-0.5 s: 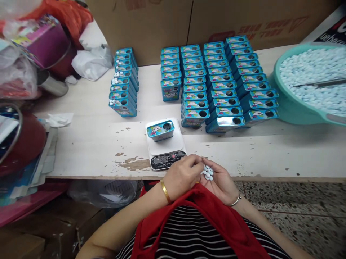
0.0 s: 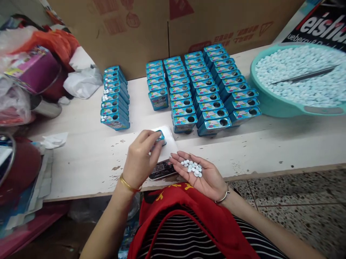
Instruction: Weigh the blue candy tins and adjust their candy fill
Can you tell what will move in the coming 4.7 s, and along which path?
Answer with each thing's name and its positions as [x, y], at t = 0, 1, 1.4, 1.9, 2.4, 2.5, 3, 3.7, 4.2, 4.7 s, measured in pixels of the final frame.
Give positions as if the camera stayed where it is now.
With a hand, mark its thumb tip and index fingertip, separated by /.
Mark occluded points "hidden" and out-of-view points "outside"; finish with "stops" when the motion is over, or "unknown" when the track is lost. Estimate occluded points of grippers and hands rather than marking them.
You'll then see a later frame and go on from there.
blue candy tin: [160, 138] [160, 138] [160, 138] [157, 103] stops
blue candy tin: [114, 122] [114, 122] [114, 122] [114, 122] [111, 121] [113, 121] [158, 138] [152, 139] stops
handful of pale blue candies: [193, 168] [202, 176] [201, 172] [203, 169] [200, 169] [201, 169] [205, 172] [206, 180] [192, 167] [194, 161]
left hand: [163, 143]/[166, 137] [154, 144]/[154, 140] [151, 144]/[147, 134] [157, 106]/[155, 97] [118, 124]/[114, 123] [119, 125]/[117, 126] [161, 141]/[158, 139] [199, 178]/[201, 174] [183, 165]/[188, 163] [152, 133]/[155, 132]
right hand: [189, 156]/[179, 152] [197, 165]/[187, 161] [196, 163]/[187, 159] [196, 158]/[190, 154] [194, 159]/[187, 155] [195, 159]/[188, 155] [198, 161]/[190, 156] [196, 164]/[186, 160] [185, 154]/[182, 152] [189, 150]/[180, 147]

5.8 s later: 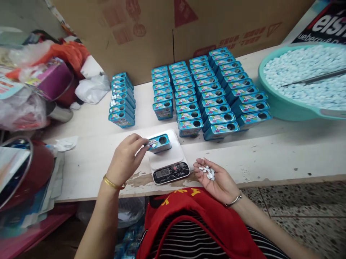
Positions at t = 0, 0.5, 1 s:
blue candy tin: [159, 143] [159, 143] [160, 116]
handful of pale blue candies: [209, 173] [208, 170] [206, 166]
left hand: [149, 146]/[151, 144] [159, 145]/[157, 134] [160, 119]/[158, 108]

